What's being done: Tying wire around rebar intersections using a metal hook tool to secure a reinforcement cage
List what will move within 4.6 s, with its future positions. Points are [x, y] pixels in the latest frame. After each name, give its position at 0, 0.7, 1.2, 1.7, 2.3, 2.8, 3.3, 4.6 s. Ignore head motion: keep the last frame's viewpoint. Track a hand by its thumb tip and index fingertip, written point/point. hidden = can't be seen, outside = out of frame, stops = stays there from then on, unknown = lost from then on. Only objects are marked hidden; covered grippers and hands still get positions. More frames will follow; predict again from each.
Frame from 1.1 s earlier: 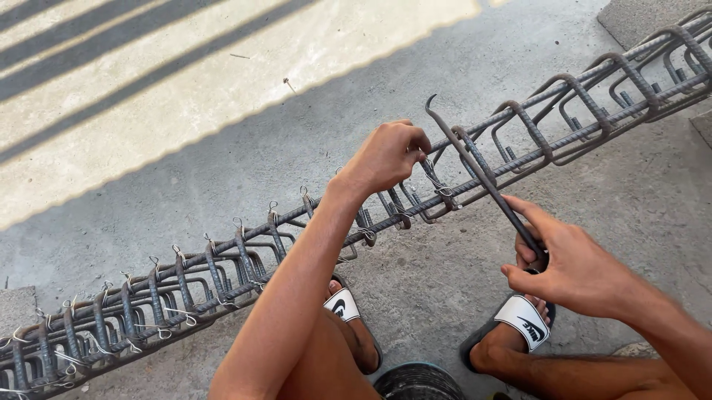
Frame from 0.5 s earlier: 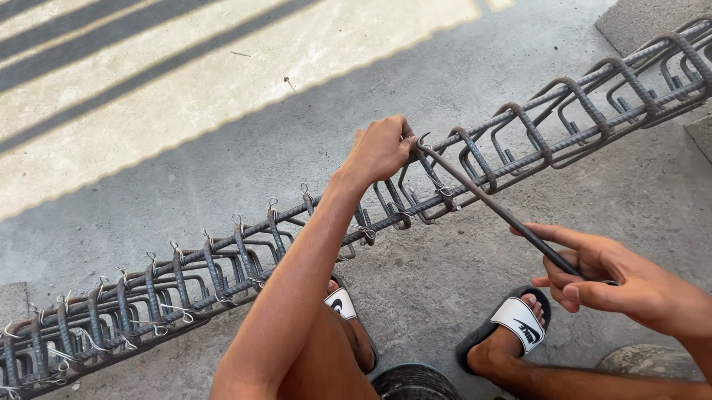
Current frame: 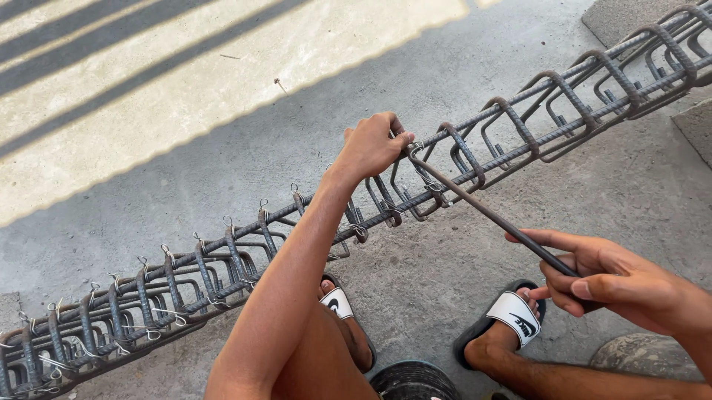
metal hook tool: [498, 220] [493, 233] [491, 224] [483, 219] [481, 220] [472, 216] [494, 193] [497, 215]
left hand: [414, 134]/[403, 141] [419, 132]/[408, 142] [422, 131]/[406, 142] [412, 129]/[403, 142] [409, 126]/[408, 133] [406, 124]/[402, 134] [432, 132]/[402, 140] [438, 190]/[403, 187]
right hand: [570, 284]/[514, 236] [548, 302]/[503, 262] [514, 257]/[521, 287] [509, 260]/[517, 282] [508, 254]/[514, 285] [499, 260]/[514, 266] [515, 250]/[521, 262] [526, 258]/[541, 287]

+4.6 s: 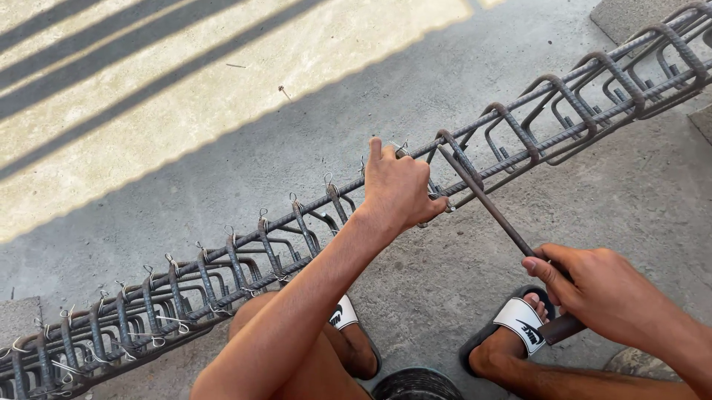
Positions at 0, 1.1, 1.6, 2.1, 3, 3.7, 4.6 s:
metal hook tool: [503, 222] [448, 282] [473, 287] [440, 316] [455, 301] [451, 301] [460, 263]
left hand: [443, 197]/[408, 194] [285, 259]/[275, 263] [367, 243]/[352, 247] [358, 230]/[345, 232] [349, 231]/[347, 228] [352, 228]/[344, 232] [349, 229]/[342, 231]
right hand: [533, 266]/[549, 296] [477, 335]/[474, 355] [514, 335]/[512, 303] [471, 353]/[454, 335] [484, 329]/[459, 309] [486, 328]/[459, 308] [523, 276]/[468, 253]

